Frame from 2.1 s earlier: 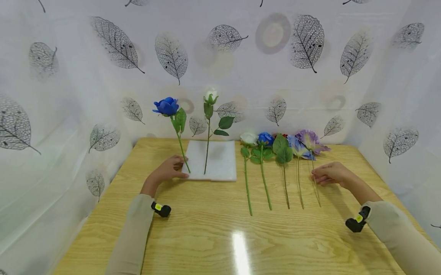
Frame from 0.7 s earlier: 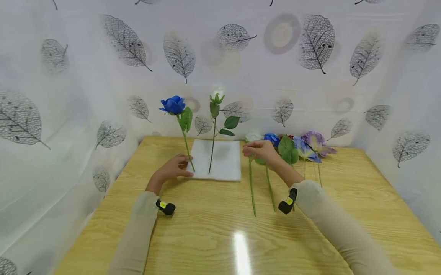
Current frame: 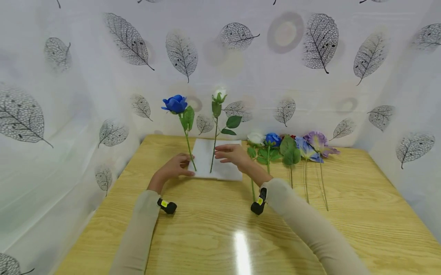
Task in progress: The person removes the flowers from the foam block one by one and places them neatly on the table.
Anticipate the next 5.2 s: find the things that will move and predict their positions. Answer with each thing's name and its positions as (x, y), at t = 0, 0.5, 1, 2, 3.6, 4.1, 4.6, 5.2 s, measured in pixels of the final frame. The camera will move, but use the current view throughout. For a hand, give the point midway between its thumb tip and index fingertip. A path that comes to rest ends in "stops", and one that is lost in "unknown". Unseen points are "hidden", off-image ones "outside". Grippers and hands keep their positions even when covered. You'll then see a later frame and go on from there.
white rosebud with dark green leaves: (216, 128) (217, 127) (221, 121) (285, 125) (344, 162) (340, 167) (336, 171) hidden
right hand: (216, 150) (211, 151) (216, 145) (283, 147) (345, 179) unknown

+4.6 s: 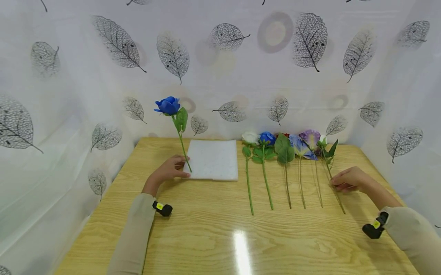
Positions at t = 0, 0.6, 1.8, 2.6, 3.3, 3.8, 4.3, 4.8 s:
large blue rose with light green stem: (178, 129) (178, 129) (178, 129) (178, 129) (178, 129) (178, 129) (175, 130) (185, 121)

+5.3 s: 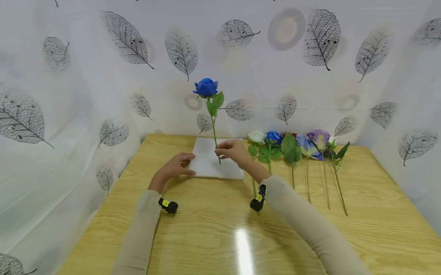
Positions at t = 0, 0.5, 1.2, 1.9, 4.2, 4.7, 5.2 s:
large blue rose with light green stem: (212, 117) (239, 118) (291, 125) (341, 135) hidden hidden (351, 168)
right hand: (215, 150) (241, 151) (294, 158) (342, 167) unknown

